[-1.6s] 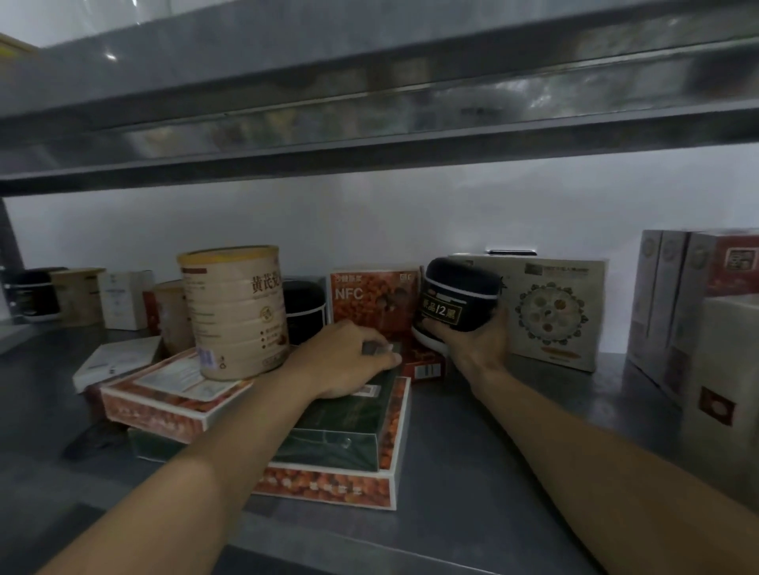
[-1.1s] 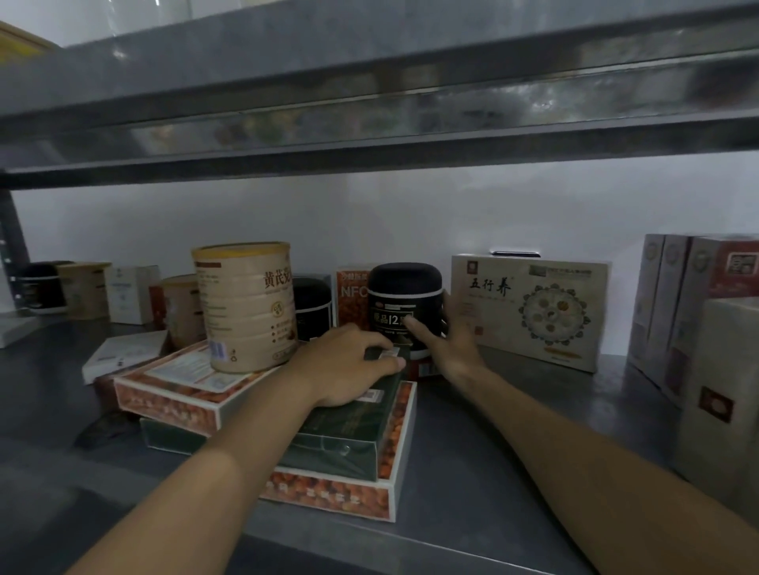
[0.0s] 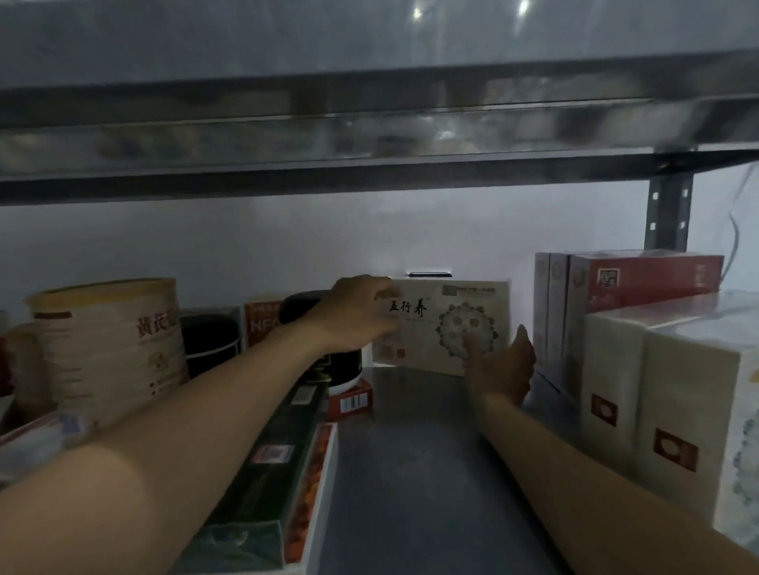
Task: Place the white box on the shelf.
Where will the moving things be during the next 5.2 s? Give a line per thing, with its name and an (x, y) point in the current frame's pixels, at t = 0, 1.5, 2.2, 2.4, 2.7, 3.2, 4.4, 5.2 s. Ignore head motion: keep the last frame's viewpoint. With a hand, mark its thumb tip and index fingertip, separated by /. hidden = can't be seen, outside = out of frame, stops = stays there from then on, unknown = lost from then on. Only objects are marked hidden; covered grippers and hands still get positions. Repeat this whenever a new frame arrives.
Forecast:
cream white box with round emblem: (440, 326) (447, 330) (449, 330) (449, 330) (450, 329) (462, 334) hidden hidden
cream white box with round emblem: (717, 427) (717, 427) (717, 427) (717, 427) (717, 427) (717, 427) (717, 427) (641, 410)
left hand: (402, 319)/(406, 294) (464, 297)/(446, 276) (459, 306)/(446, 271) (459, 304)/(445, 270) (459, 305)/(443, 271) (453, 311)/(448, 277) outside/(604, 392) (618, 490)/(564, 431)
right hand: (468, 332)/(520, 323) (487, 332)/(515, 334) (484, 331)/(512, 333) (482, 330)/(513, 333) (486, 335)/(517, 335) (453, 387)/(470, 363) outside outside

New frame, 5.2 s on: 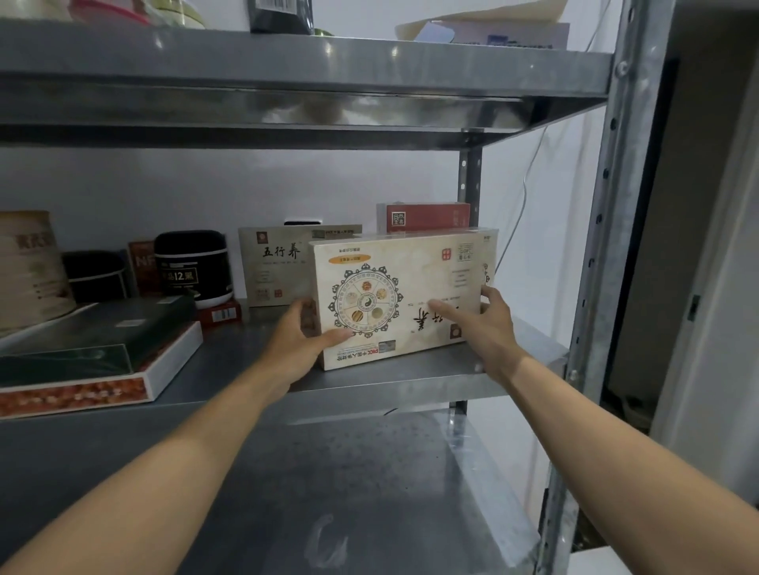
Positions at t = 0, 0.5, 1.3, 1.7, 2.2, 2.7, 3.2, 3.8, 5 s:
cream white box with round emblem: (400, 299) (383, 284) (385, 265) (359, 272) (336, 263) (325, 258) (353, 300) (424, 305) (449, 309)
cream white box with round emblem: (490, 255) (490, 255) (490, 255) (490, 255) (490, 255) (490, 255) (490, 255) (490, 255) (310, 259)
left hand: (351, 330)/(330, 303) (329, 343)/(310, 315) (332, 307)/(313, 249) (320, 296)/(296, 247) (289, 278)/(248, 224) (258, 272)/(232, 218) (294, 348)/(278, 301) (307, 295)/(312, 300) (338, 316)/(331, 288)
right hand: (427, 302)/(463, 286) (409, 277)/(473, 298) (403, 238)/(432, 230) (369, 259)/(401, 229) (362, 304)/(383, 260) (357, 284)/(373, 220) (406, 275)/(417, 268) (481, 268)/(478, 273) (502, 259)/(490, 273)

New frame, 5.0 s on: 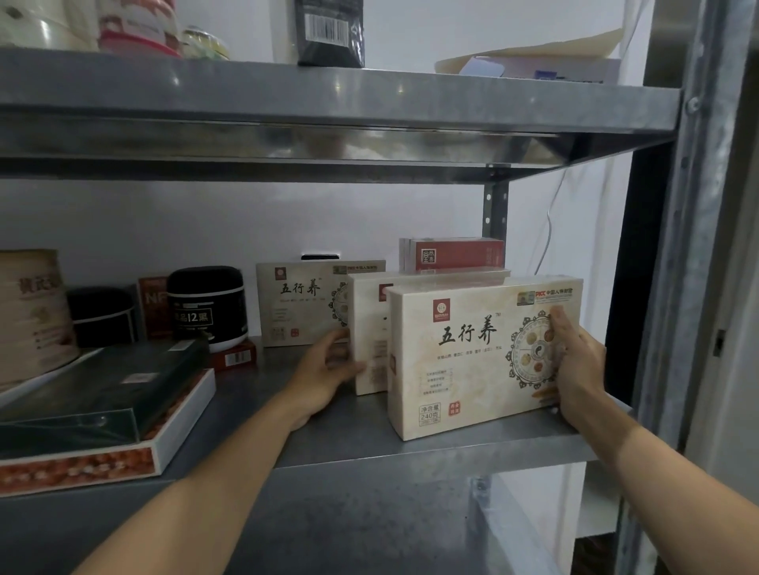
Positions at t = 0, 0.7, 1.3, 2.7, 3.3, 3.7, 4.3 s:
cream white box with round emblem: (486, 356) (434, 352) (358, 350) (333, 324) (331, 322) (332, 321) (322, 319)
cream white box with round emblem: (374, 326) (280, 339) (288, 275) (300, 257) (300, 257) (297, 254) (289, 253)
left hand: (367, 364)/(359, 332) (287, 341)/(284, 324) (323, 388)/(299, 335) (290, 347)/(274, 324) (287, 343)/(266, 324) (291, 341)/(269, 319) (280, 342)/(255, 319)
right hand: (552, 305)/(538, 319) (497, 307)/(488, 317) (413, 311)/(415, 308) (362, 343)/(382, 316) (362, 346)/(379, 318) (363, 343)/(379, 317) (355, 342)/(370, 315)

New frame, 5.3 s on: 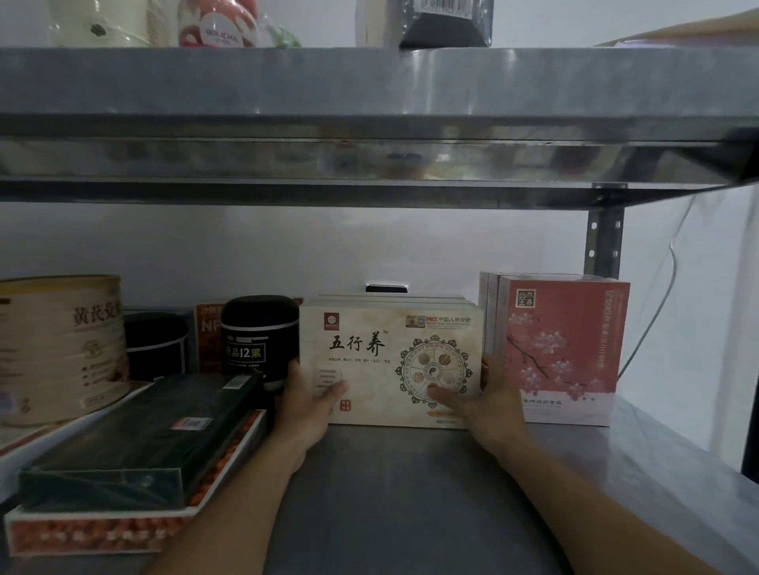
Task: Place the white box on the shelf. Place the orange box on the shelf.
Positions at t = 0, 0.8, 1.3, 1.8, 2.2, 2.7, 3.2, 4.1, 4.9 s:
flat dark green box: (148, 436) (148, 436) (148, 436) (148, 436) (148, 436) (148, 436) (148, 436) (130, 441) (241, 460)
orange NFC berry box: (130, 524) (130, 524) (130, 524) (130, 524) (130, 524) (130, 524) (130, 524) (163, 497) (352, 470)
left hand: (343, 383)/(321, 357) (344, 382)/(319, 354) (343, 381)/(318, 355) (345, 383)/(318, 360) (336, 415)/(328, 390) outside outside (95, 483)/(118, 413) (226, 513)/(244, 433)
right hand: (426, 393)/(455, 359) (429, 391)/(456, 358) (428, 389)/(459, 357) (429, 391)/(468, 381) (459, 414)/(480, 389) outside outside/(153, 533) (226, 478)/(247, 449) (388, 415)/(402, 421)

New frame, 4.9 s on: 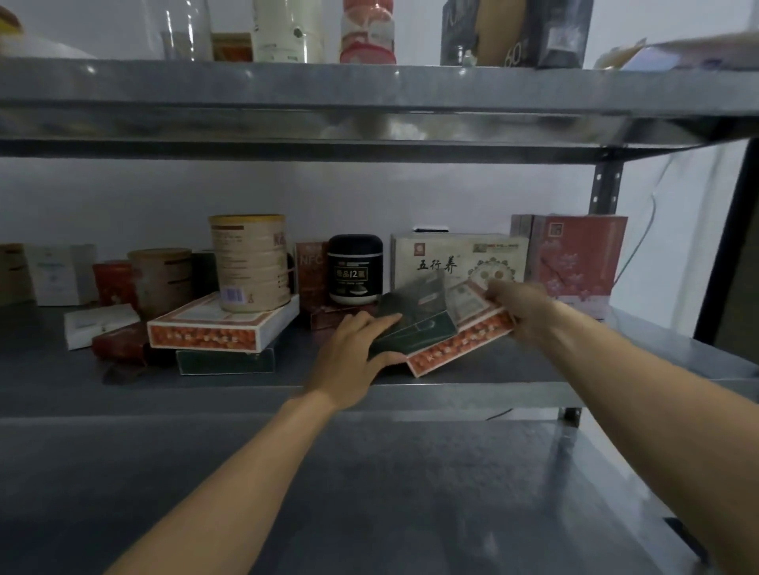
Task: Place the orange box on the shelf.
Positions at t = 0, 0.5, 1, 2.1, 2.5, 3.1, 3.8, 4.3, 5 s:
flat dark green box: (409, 318) (440, 326) (451, 337) hidden hidden (551, 342) stops
orange NFC berry box: (463, 330) (536, 327) (549, 302) (401, 326) (396, 316) (416, 308) (433, 303) (444, 298) (445, 285)
left hand: (402, 348)/(396, 310) (435, 353)/(430, 318) (456, 333)/(445, 324) (358, 319)/(369, 302) (372, 333)/(360, 296) (394, 329)/(368, 287) (355, 306)/(341, 282) (383, 285)/(337, 256) (377, 290)/(327, 255)
right hand: (483, 297)/(488, 302) (574, 296)/(580, 304) (596, 268)/(586, 281) (409, 316)/(424, 277) (420, 308)/(436, 342) (485, 296)/(506, 299) (442, 289)/(460, 280) (452, 284)/(470, 278) (449, 273)/(476, 267)

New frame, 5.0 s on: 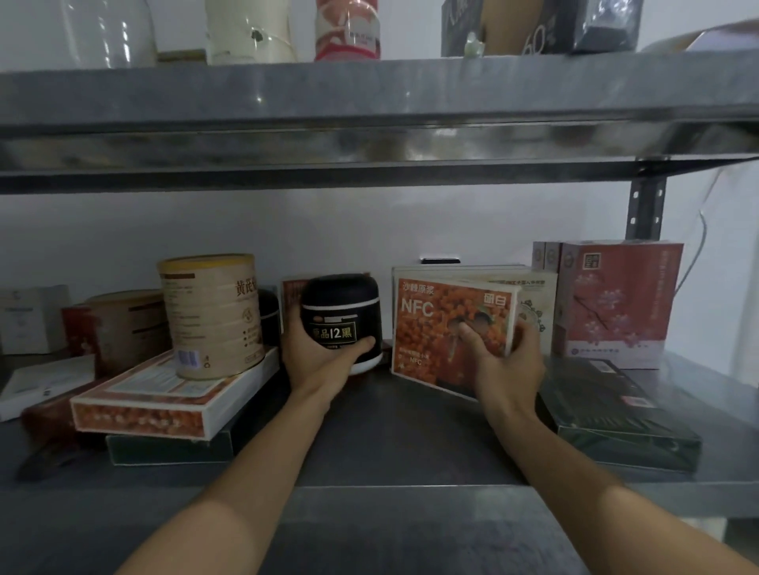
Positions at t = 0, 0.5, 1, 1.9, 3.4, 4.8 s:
black jar with white bands: (340, 324) (417, 342) (579, 339) stops
orange NFC berry box: (455, 338) (598, 318) outside outside (431, 355) (432, 360)
dark red box with barcode: (348, 374) (348, 374) (348, 374) (348, 374) (339, 366) (308, 347)
left hand: (373, 342)/(313, 298) (449, 368)/(380, 306) (615, 370)/(528, 295) (551, 401)/(529, 360) (356, 373)/(339, 354) (317, 350)/(291, 307)
right hand: (461, 323)/(494, 314) (603, 291)/(657, 297) outside outside (427, 340)/(469, 333) (425, 345)/(469, 337)

